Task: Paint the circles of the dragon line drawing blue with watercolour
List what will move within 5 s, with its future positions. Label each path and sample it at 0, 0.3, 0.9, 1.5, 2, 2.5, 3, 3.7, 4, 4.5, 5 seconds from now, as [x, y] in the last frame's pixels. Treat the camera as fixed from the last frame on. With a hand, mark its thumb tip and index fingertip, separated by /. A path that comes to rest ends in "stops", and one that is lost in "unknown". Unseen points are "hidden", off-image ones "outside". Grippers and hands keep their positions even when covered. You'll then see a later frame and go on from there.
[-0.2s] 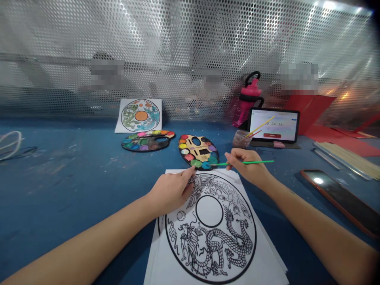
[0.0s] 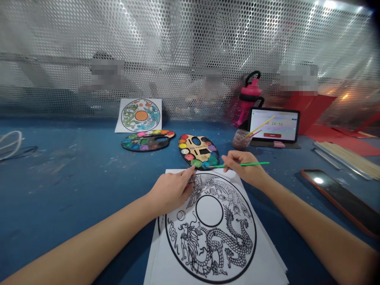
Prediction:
right hand: [224, 158]/[231, 170] [225, 157]/[231, 168] [225, 166]/[234, 170] [223, 167]/[228, 169] [224, 159]/[231, 171] [222, 159]/[226, 170] [223, 158]/[226, 170] [223, 157]/[226, 169] [224, 155]/[228, 169] [223, 154]/[226, 168] [220, 157]/[225, 169]

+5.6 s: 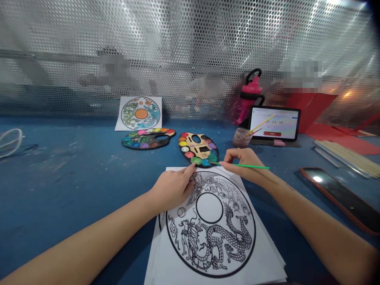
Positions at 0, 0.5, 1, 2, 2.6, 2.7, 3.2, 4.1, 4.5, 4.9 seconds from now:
green paintbrush: [239, 165] [241, 162] [236, 162] [239, 161] [240, 160] [240, 161] [243, 162] [241, 164] [257, 152] [255, 159]
left hand: [192, 182]/[196, 168] [192, 183]/[196, 169] [192, 182]/[196, 170] [192, 182]/[195, 171] [192, 182]/[195, 170] [192, 182]/[195, 169] [192, 182]/[195, 169] [188, 178]/[194, 169] [183, 170]/[183, 164] [186, 192]/[180, 174]
right hand: [223, 163]/[230, 167] [222, 158]/[230, 167] [220, 157]/[227, 166] [221, 156]/[227, 166] [223, 155]/[231, 165] [223, 157]/[232, 165] [226, 161]/[233, 165] [224, 161]/[230, 166] [237, 142]/[241, 150] [230, 151]/[239, 165]

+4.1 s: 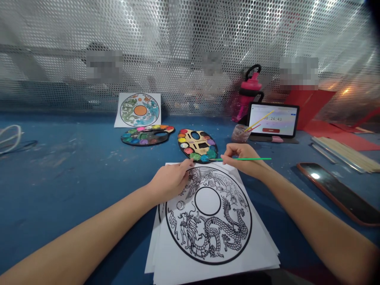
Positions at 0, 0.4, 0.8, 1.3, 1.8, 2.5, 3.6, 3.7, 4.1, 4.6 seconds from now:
green paintbrush: [239, 159] [254, 147] [252, 153] [240, 183] [239, 186] [238, 187] [240, 184] [240, 184] [239, 185] [243, 183]
left hand: [187, 173]/[193, 165] [182, 165]/[182, 159] [185, 186]/[179, 170] [190, 179]/[180, 171] stops
right hand: [222, 157]/[229, 161] [235, 137]/[239, 145] [227, 146]/[237, 160] [214, 178]/[228, 186] [212, 187]/[226, 190] [212, 186]/[227, 192] [214, 181]/[227, 188] [214, 181]/[228, 188] [212, 184]/[225, 191] [216, 179]/[229, 186]

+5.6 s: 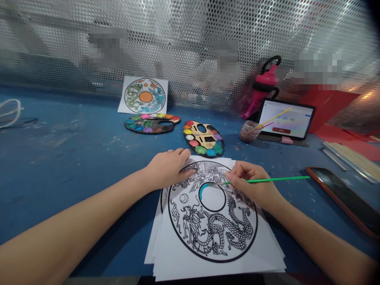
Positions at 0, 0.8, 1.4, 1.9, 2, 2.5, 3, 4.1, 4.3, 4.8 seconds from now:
green paintbrush: [257, 181] [258, 182] [266, 180] [265, 180] [267, 180] [273, 179] [270, 180] [280, 179] stops
right hand: [227, 174]/[239, 183] [226, 175]/[239, 183] [234, 174]/[248, 183] [232, 172]/[245, 183] [233, 173]/[247, 183] [239, 176]/[255, 183] [236, 174]/[252, 183] [242, 175]/[260, 183] [242, 179]/[259, 185] [242, 179]/[260, 186]

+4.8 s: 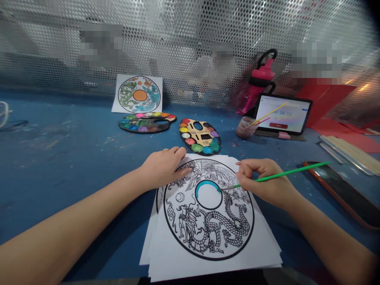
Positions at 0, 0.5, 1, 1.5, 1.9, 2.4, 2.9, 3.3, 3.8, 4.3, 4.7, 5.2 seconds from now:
green paintbrush: [273, 177] [275, 177] [277, 178] [278, 180] [279, 180] [277, 180] [253, 183] [252, 185] [252, 184] [250, 184] [248, 184] [251, 186]
right hand: [238, 176]/[256, 182] [239, 176]/[257, 182] [240, 179]/[259, 185] [241, 181]/[261, 186] [240, 180]/[260, 185] [238, 178]/[259, 184] [218, 180]/[232, 187] [218, 186]/[236, 192] [219, 184]/[237, 190] [218, 184]/[235, 190] [217, 185]/[234, 190] [219, 187]/[238, 192]

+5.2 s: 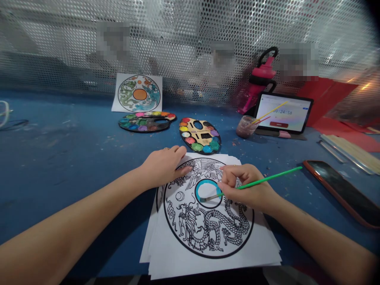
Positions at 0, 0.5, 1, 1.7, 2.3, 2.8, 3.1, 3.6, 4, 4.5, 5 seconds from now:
green paintbrush: [251, 184] [255, 186] [257, 187] [260, 186] [261, 187] [276, 163] [256, 150] [246, 145] [244, 145] [270, 162] [245, 178]
right hand: [219, 186]/[238, 190] [220, 189]/[238, 192] [221, 192]/[240, 194] [224, 191]/[243, 192] [226, 193]/[246, 194] [235, 164]/[252, 171] [232, 142]/[237, 152] [224, 142]/[236, 151] [224, 141]/[235, 150] [234, 159]/[252, 165] [226, 170]/[244, 180]

